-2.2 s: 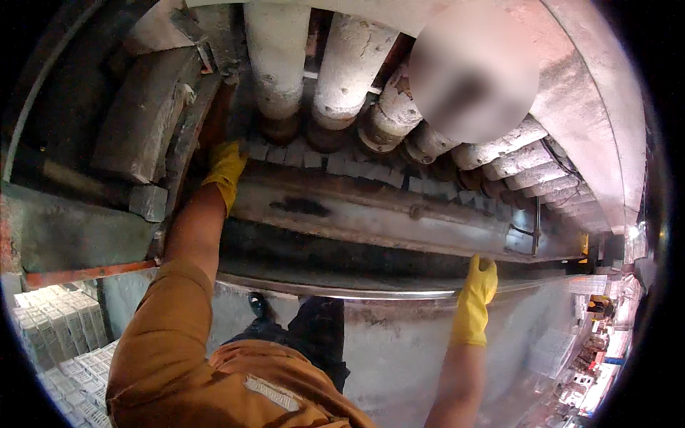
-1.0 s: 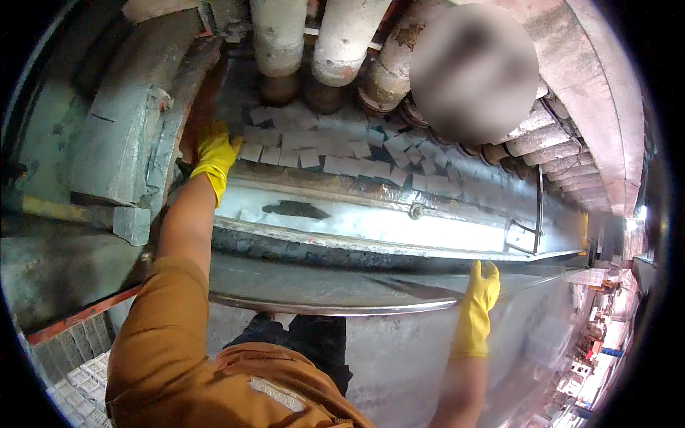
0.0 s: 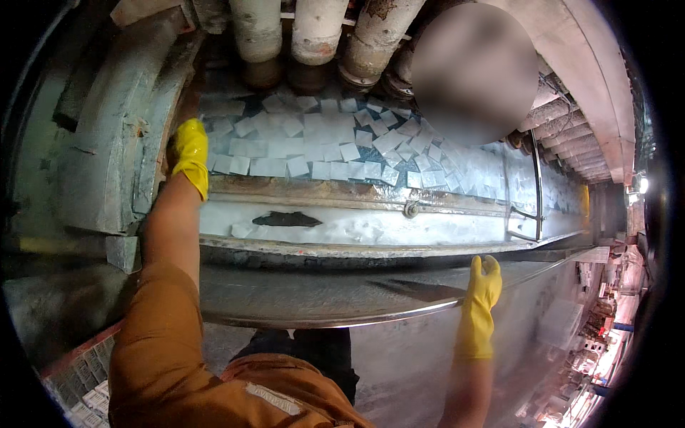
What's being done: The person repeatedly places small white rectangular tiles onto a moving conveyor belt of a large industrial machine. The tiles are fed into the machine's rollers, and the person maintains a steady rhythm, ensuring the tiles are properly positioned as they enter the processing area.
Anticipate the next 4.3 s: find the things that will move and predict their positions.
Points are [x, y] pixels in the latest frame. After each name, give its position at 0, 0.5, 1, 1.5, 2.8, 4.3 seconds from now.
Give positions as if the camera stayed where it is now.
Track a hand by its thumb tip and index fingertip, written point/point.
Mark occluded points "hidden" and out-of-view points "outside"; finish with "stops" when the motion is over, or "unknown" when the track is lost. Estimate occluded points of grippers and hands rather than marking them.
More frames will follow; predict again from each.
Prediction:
left hand: [208, 124]/[202, 118] [217, 140]/[215, 136] [202, 149]/[207, 130] [202, 156]/[199, 142] [239, 228]/[232, 214] [221, 123]/[207, 112]
right hand: [476, 258]/[488, 257] [474, 256]/[485, 255] [474, 248]/[487, 248] [474, 244]/[487, 245] [489, 203]/[498, 206] [483, 267]/[494, 263]

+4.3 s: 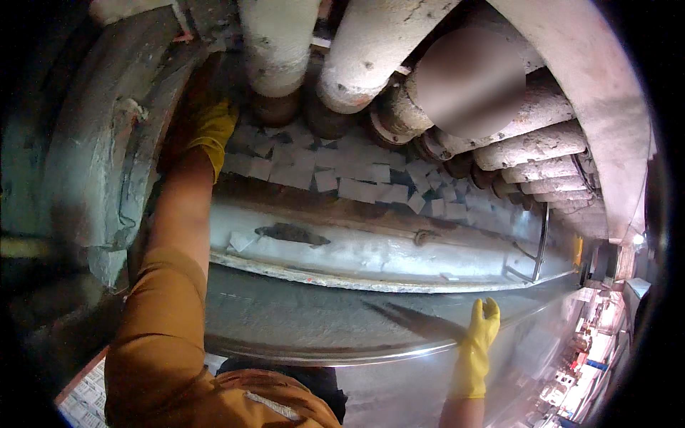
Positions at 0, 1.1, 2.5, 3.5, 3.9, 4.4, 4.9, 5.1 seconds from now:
left hand: [237, 108]/[224, 94] [253, 113]/[237, 90] [294, 350]/[298, 340] [229, 366]/[223, 359] [196, 350]/[190, 339] [198, 371]/[196, 368] [189, 346]/[185, 338] [194, 348]/[191, 344]
right hand: [478, 302]/[489, 299] [472, 301]/[481, 300] [486, 315]/[494, 305] [475, 261]/[479, 254] [471, 263]/[475, 256] [451, 283]/[464, 278] [448, 268]/[460, 268] [444, 274]/[452, 276]

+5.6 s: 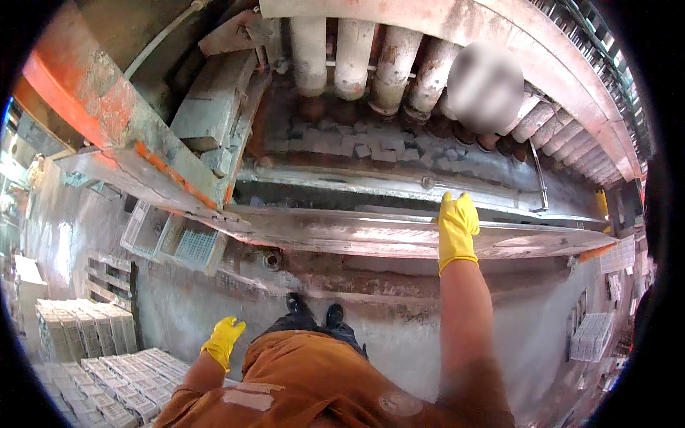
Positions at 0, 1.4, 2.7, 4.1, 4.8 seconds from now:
left hand: [243, 325]/[233, 318] [250, 362]/[239, 356] [279, 212]/[271, 189] [284, 128]/[282, 129] [267, 114]/[262, 115]
right hand: [450, 194]/[462, 198] [442, 194]/[448, 193] [442, 194]/[451, 202] [463, 204]/[466, 204] [458, 249]/[467, 239]

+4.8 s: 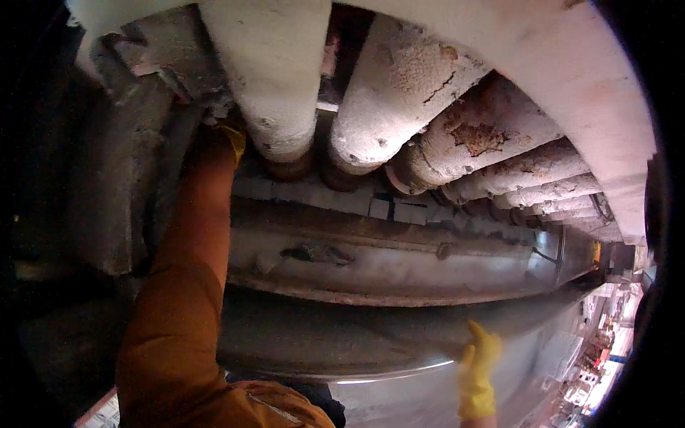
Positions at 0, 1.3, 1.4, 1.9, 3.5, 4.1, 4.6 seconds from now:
small white rectangular tile: hidden [259, 132] [265, 143] [342, 288] hidden hidden hidden
left hand: [238, 104]/[232, 103] [262, 135]/[261, 136] [267, 140]/[266, 142] [324, 295]/[329, 286] [270, 325]/[269, 301] [271, 311]/[267, 280] [270, 285]/[256, 253]
right hand: [464, 346]/[474, 324] [449, 332]/[458, 317] [449, 326]/[458, 314] [457, 304]/[463, 293] [473, 276]/[476, 270] [457, 279]/[463, 267] [456, 265]/[462, 260]

